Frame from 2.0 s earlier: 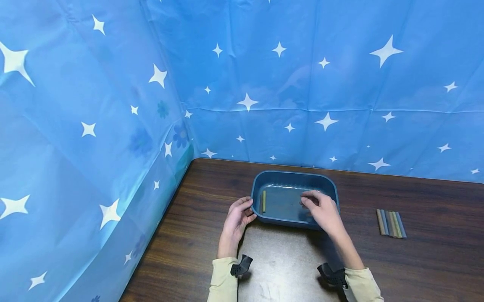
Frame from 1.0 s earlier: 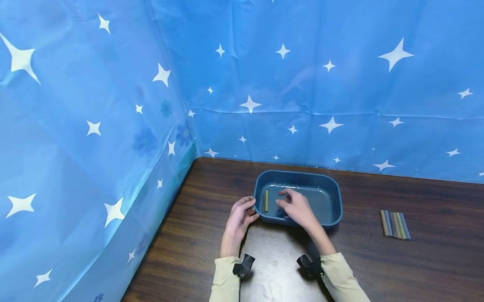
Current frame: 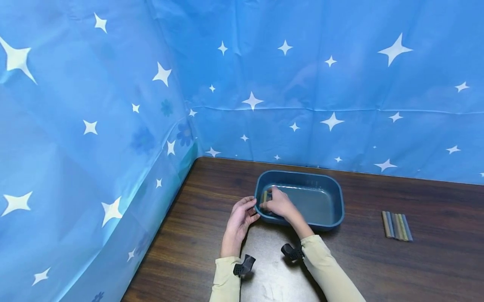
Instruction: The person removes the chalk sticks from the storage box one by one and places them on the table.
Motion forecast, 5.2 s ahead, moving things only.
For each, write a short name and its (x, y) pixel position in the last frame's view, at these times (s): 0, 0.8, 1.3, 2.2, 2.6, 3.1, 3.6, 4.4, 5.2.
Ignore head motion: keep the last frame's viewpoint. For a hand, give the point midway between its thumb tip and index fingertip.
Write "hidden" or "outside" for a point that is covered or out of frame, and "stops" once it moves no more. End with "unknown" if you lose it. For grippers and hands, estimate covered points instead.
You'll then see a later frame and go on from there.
dark grey chalk stick: (262, 200) (259, 196) (258, 196) (264, 196) (265, 195) (274, 189) (299, 185) (347, 189) (382, 201)
right hand: (257, 194) (255, 190) (254, 193) (257, 190) (258, 189) (267, 181) (290, 175) (335, 178) (368, 193)

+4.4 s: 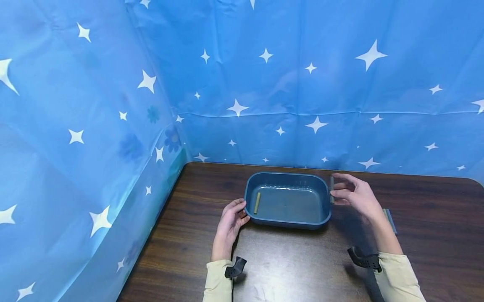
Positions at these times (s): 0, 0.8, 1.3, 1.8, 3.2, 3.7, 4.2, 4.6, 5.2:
dark grey chalk stick: (332, 190) (366, 200) (378, 205) (387, 208) (396, 221) stops
right hand: (321, 180) (353, 192) (363, 196) (371, 199) (382, 213) (384, 210) (378, 195) (364, 188) (337, 183)

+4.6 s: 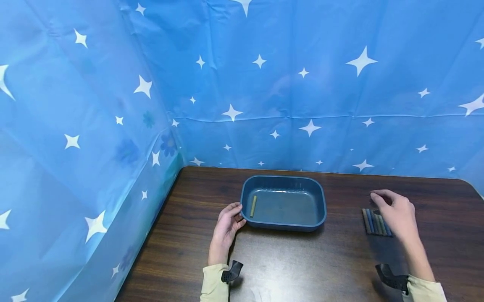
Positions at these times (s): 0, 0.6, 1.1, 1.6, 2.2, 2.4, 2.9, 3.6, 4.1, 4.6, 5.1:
yellow chalk stick: (253, 206) (253, 206) (253, 206) (253, 206) (253, 206) (253, 206) (253, 206) (247, 204) (247, 202) (252, 197) (272, 192)
right hand: (358, 190) (331, 186) (310, 185) (288, 187) (261, 193) (255, 195) (246, 197) (241, 196) (240, 195) (245, 189) (264, 183)

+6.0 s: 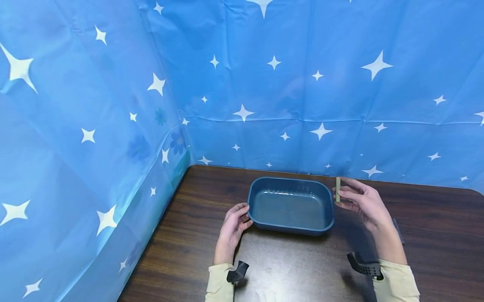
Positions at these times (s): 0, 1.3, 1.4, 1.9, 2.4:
yellow chalk stick: (338, 190) (397, 210) (399, 213) (403, 225) (402, 231)
right hand: (327, 181) (381, 203) (381, 206) (389, 219) (389, 223)

